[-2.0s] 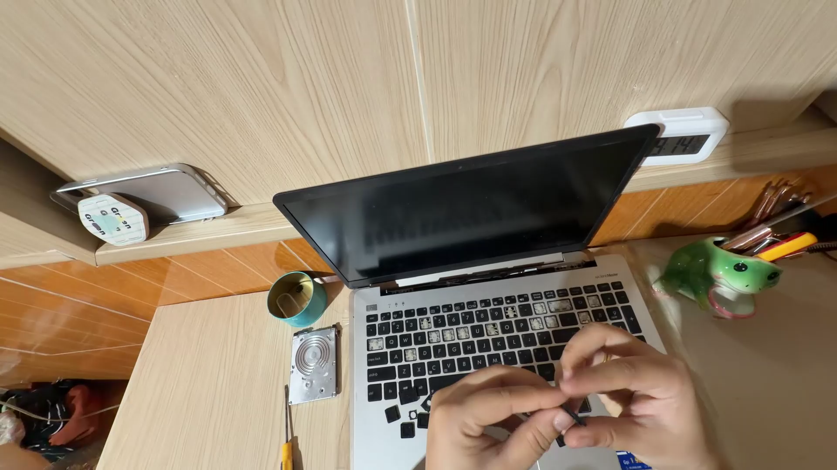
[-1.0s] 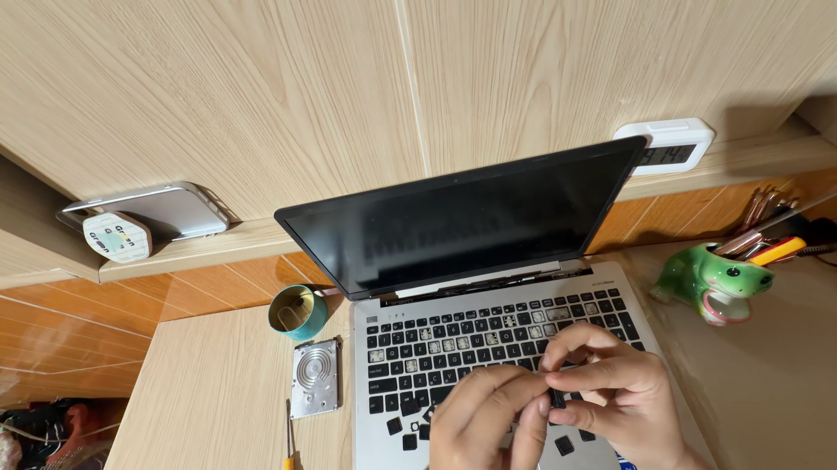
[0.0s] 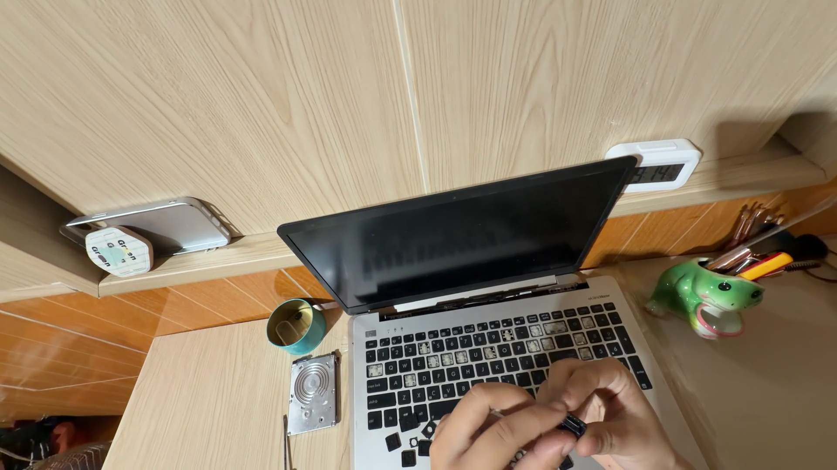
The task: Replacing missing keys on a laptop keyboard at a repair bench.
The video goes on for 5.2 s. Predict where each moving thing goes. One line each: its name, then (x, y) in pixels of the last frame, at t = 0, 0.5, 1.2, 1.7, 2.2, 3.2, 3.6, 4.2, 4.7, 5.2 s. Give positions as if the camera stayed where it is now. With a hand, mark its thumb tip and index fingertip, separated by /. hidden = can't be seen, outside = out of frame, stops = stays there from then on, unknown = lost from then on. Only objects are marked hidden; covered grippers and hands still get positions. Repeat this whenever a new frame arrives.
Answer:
black keycap: (573, 426) (574, 426) (593, 439) (578, 437) (572, 437) (559, 439) (558, 437) (545, 414) (559, 414) (559, 423)
small black key hinge clip: hidden (533, 454) (541, 463) (567, 461) (564, 453) (555, 449) hidden hidden hidden hidden
left hand: (571, 440)/(553, 408) (519, 466)/(514, 446) (522, 466)/(520, 439) (562, 465)/(546, 448) (557, 456)/(539, 442) (551, 446)/(538, 432) (550, 443)/(539, 435) (550, 433)/(540, 425) (544, 415)/(490, 408) (545, 420)/(489, 403)
right hand: (589, 444)/(570, 406) (599, 434)/(568, 408) (618, 450)/(585, 421) (602, 448)/(575, 417) (597, 444)/(578, 422) (578, 452)/(574, 432) (576, 445)/(573, 426) (557, 426)/(553, 407) (570, 426)/(574, 418) (572, 435)/(573, 413)

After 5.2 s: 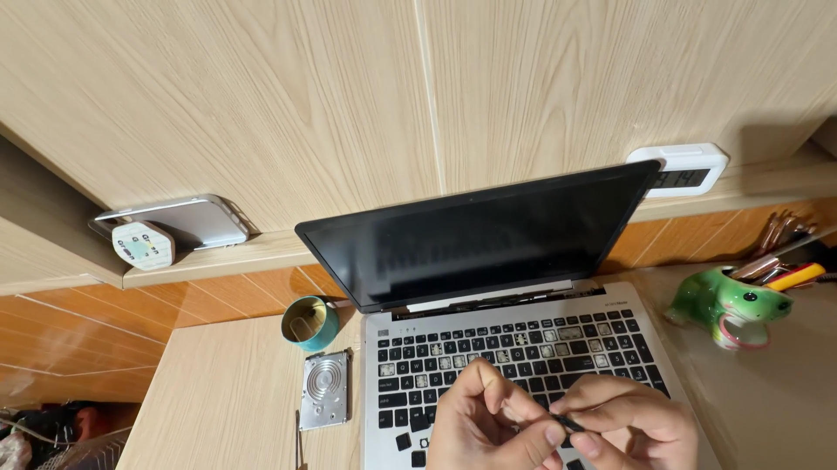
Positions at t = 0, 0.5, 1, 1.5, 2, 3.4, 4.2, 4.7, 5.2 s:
black keycap: (569, 423) (562, 425) (553, 408) (585, 422) (587, 417) (560, 381) (559, 411) (557, 393) (574, 408)
left hand: (555, 420)/(498, 400) (550, 424)/(496, 405) (541, 406)/(492, 395) (578, 428)/(536, 431) (582, 426)/(574, 398) (554, 391)/(545, 376) (557, 407)/(546, 408) (558, 401)/(541, 368) (574, 417)/(570, 389)
right hand: (581, 436)/(583, 414) (575, 434)/(577, 418) (562, 430)/(565, 401) (591, 422)/(588, 416) (599, 422)/(596, 414) (568, 397)/(576, 385) (567, 418)/(566, 412) (574, 401)/(570, 401) (584, 426)/(575, 378)

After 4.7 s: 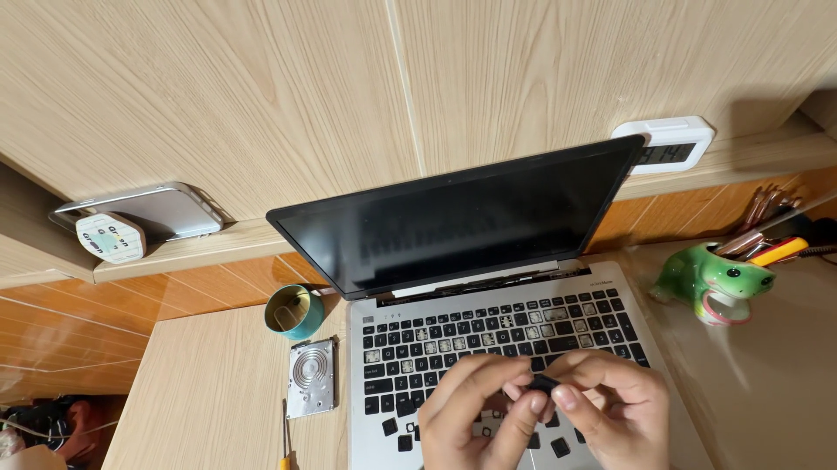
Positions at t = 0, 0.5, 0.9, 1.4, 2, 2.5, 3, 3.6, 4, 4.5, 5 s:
black keycap: (543, 384) (558, 399) (563, 404) (550, 403) (569, 419) (564, 426) (555, 423) (551, 421) (552, 422) (551, 420) (550, 415)
left hand: (542, 393)/(525, 361) (557, 410)/(553, 383) (557, 404)/(559, 393) (543, 415)/(524, 404) (542, 437)/(540, 419) (553, 436)/(539, 433) (548, 425)/(534, 419) (541, 418)/(531, 416) stops
right hand: (560, 389)/(556, 390) (570, 415)/(561, 367) (572, 419)/(563, 382) (563, 424)/(554, 387) (596, 426)/(558, 391) (590, 442)/(568, 415) (578, 440)/(565, 417) (564, 447)/(560, 415) (563, 451)/(557, 410) (563, 450)/(558, 410) (560, 441)/(555, 407)

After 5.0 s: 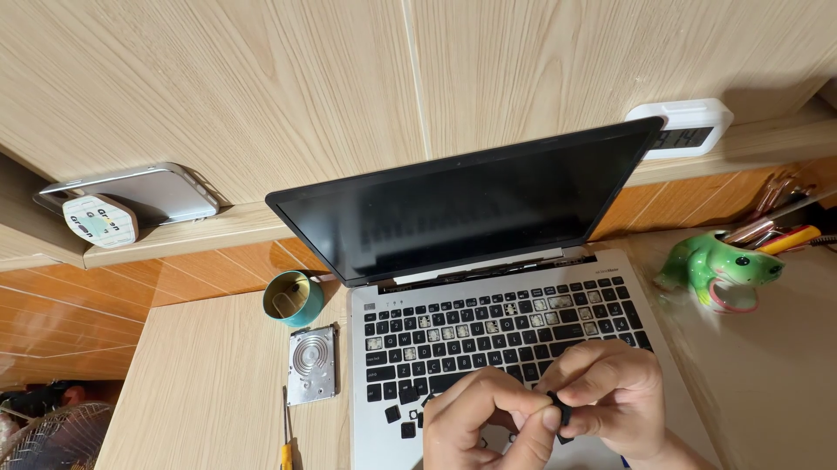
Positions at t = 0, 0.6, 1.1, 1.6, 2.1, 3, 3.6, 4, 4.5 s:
black keycap: (560, 407) (562, 412) (560, 409) (549, 379) (555, 364) (547, 362) (564, 372) stops
left hand: (552, 408)/(542, 406) (556, 413)/(543, 411) (554, 409)/(544, 406) (544, 384)/(528, 377) (544, 367)/(545, 352) (543, 370)/(545, 355) (550, 385)/(549, 354) (560, 389)/(554, 366) (559, 390)/(558, 359)
right hand: (570, 434)/(565, 399) (577, 438)/(570, 402) (570, 435)/(567, 400) (557, 396)/(556, 370) (569, 376)/(580, 361) (558, 365)/(571, 371) (563, 394)/(567, 354) (571, 399)/(572, 359) (570, 391)/(570, 352)

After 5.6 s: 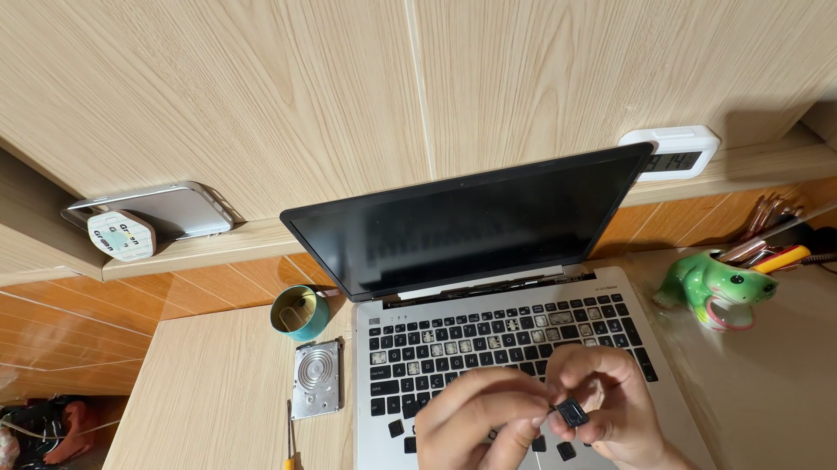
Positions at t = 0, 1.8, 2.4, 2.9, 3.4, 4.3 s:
black keycap: (572, 413) (583, 455) (587, 459) (575, 449) (570, 439) (572, 417)
right hand: (592, 435)/(567, 382) (575, 461)/(584, 428) (584, 466)/(594, 443) outside/(586, 438) (582, 457)/(574, 424) (585, 430)/(572, 400)

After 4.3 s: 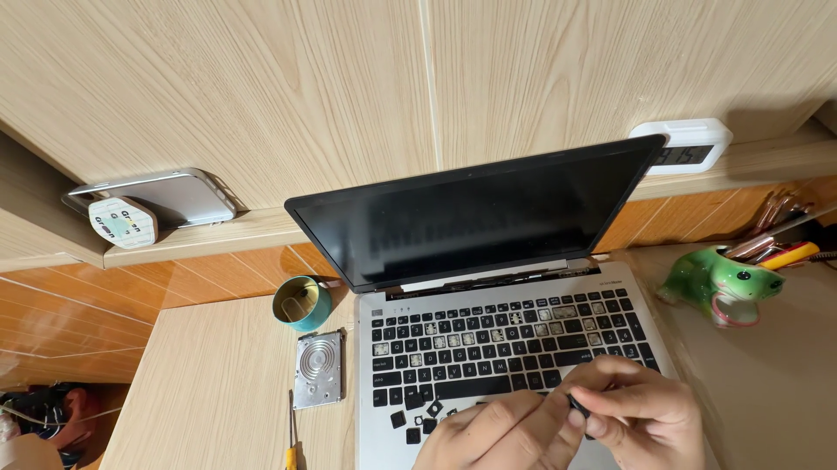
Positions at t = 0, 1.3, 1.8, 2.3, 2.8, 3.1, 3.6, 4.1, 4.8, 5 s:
black keycap: (578, 406) (547, 373) hidden hidden hidden hidden outside (492, 444) (532, 375) (528, 376)
left hand: (581, 416)/(560, 404) (538, 373)/(536, 374) (452, 373)/(454, 384) (401, 450)/(398, 445) (399, 413)/(400, 399) (412, 428)/(414, 413) outside (488, 469)/(474, 465) (383, 441)/(392, 417) (415, 419)/(411, 404)
right hand: (590, 421)/(578, 391) (565, 383)/(561, 375) (548, 370)/(535, 359) (549, 417)/(545, 398) (499, 460)/(477, 422) (499, 447)/(488, 417) outside (509, 450)/(493, 429) (554, 368)/(536, 372) (548, 369)/(531, 371)

